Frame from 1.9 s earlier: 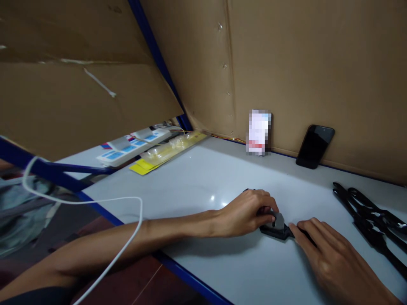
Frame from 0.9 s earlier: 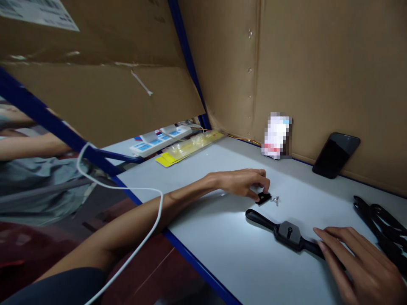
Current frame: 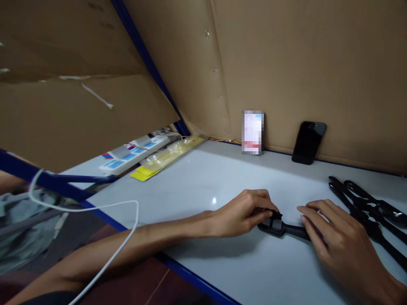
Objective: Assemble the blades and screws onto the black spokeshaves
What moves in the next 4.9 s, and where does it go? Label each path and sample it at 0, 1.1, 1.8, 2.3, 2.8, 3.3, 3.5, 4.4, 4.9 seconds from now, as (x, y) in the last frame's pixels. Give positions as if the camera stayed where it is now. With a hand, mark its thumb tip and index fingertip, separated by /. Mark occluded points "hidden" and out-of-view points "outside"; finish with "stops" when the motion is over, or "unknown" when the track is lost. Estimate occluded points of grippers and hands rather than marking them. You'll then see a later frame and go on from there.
black spokeshave body: (272, 227) (272, 227) (278, 231) (274, 225) (280, 234) (284, 234) (285, 235) (287, 245) (288, 246)
small black cap plate: (275, 215) (271, 219) (271, 219) (271, 219) (275, 226) (276, 225) (278, 226) (279, 232) (280, 235)
small silver thumb screw: hidden (257, 195) (282, 225) (284, 217) (276, 222) (276, 221) (277, 220) (278, 226) (279, 230)
left hand: (271, 212)/(281, 217) (254, 194)/(258, 194) (283, 226)/(282, 228) (262, 234)/(270, 211) (271, 246)/(277, 223) (274, 244)/(263, 225) (275, 246)/(266, 227) (273, 252)/(266, 236) (273, 252)/(264, 238)
right hand: (307, 218)/(298, 212) (307, 221)/(297, 214) (286, 226)/(286, 234) (290, 217)/(288, 223) (284, 222)/(279, 226) (285, 224)/(277, 225) (286, 224)/(277, 224) (281, 223)/(281, 234) (283, 222)/(291, 237)

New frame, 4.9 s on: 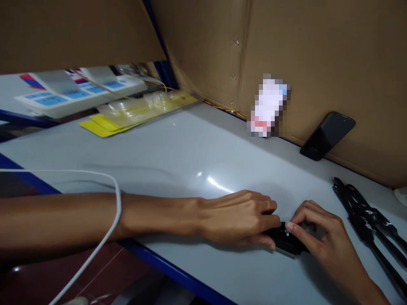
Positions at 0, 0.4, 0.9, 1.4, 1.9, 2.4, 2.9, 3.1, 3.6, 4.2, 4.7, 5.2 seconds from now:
black spokeshave body: (286, 241) (284, 241) (284, 241) (283, 241) (281, 241) (281, 241) (283, 241) (282, 236) stops
left hand: (273, 248)/(264, 231) (274, 249)/(265, 231) (271, 250)/(265, 232) (272, 248)/(264, 232) (271, 249)/(264, 233) (271, 247)/(264, 232) (271, 245)/(264, 230) (271, 242)/(262, 227) (274, 242)/(270, 222) (274, 242)/(263, 224) (272, 241)/(259, 230) (272, 241)/(259, 231)
right hand: (289, 220)/(295, 236) (296, 224)/(302, 250) (301, 228)/(293, 236) (297, 233)/(290, 240) (295, 237)/(288, 243) (296, 236)/(290, 242) (309, 236)/(302, 240) (305, 247)/(299, 239) (306, 247)/(291, 222) (311, 247)/(292, 220) (318, 250)/(291, 225) (327, 254)/(291, 228)

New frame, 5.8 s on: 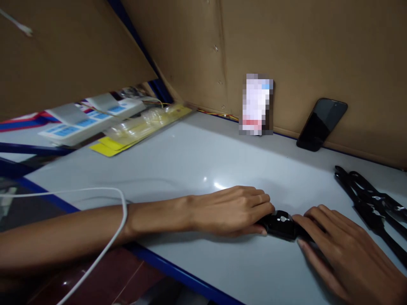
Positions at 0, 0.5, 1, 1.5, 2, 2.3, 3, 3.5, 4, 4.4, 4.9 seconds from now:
black spokeshave body: (280, 227) (283, 227) (281, 224) (280, 233) (283, 232) (283, 232) (282, 230) (280, 231) (275, 230) (297, 215) (324, 212)
small black cap plate: (282, 221) (285, 221) (283, 217) (283, 226) (288, 226) (285, 227) (284, 226) (285, 226) (299, 220) (311, 214) (327, 207)
small silver thumb screw: (283, 219) (283, 219) (283, 219) (283, 219) (283, 219) (283, 219) (283, 219) (280, 221) (300, 214) (313, 210) (327, 205)
left hand: (266, 232)/(266, 217) (269, 232)/(265, 217) (266, 227)/(260, 217) (269, 238)/(275, 219) (268, 235)/(266, 223) (269, 234)/(265, 223) (268, 233)/(262, 226) (269, 236)/(262, 227) (269, 229)/(259, 232) (267, 212)/(279, 201) (260, 205)/(277, 207)
right hand: (305, 237)/(293, 218) (298, 234)/(296, 229) (301, 226)/(287, 210) (309, 236)/(277, 229) (307, 233)/(294, 220) (304, 228)/(292, 226) (305, 230)/(293, 237) (293, 225)/(291, 227) (284, 220)/(284, 238) (300, 207)/(302, 213) (395, 222)/(401, 218)

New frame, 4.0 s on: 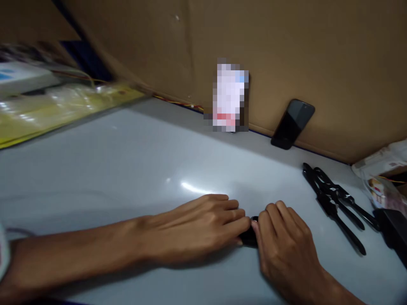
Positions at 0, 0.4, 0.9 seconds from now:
black spokeshave body: (250, 235) (271, 214) (295, 208)
small black cap plate: (273, 218) (284, 211) (297, 204)
small silver thumb screw: (274, 215) (286, 208) (298, 202)
left hand: (244, 233)/(233, 238) (242, 215)/(254, 202) (234, 209)/(252, 208)
right hand: (259, 221)/(259, 239) (274, 205)/(276, 211) (345, 207)/(348, 203)

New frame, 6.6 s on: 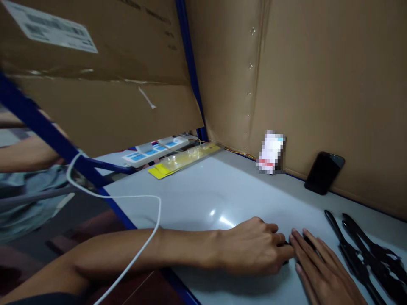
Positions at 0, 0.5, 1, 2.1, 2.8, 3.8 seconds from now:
black spokeshave body: (286, 251) (267, 249) (279, 246) (271, 248) (277, 241) (279, 240)
left hand: (281, 259)/(277, 256) (266, 234)/(267, 239) (270, 232)/(268, 238) (279, 236)/(267, 236) (278, 229)/(269, 232) (270, 230)/(284, 239)

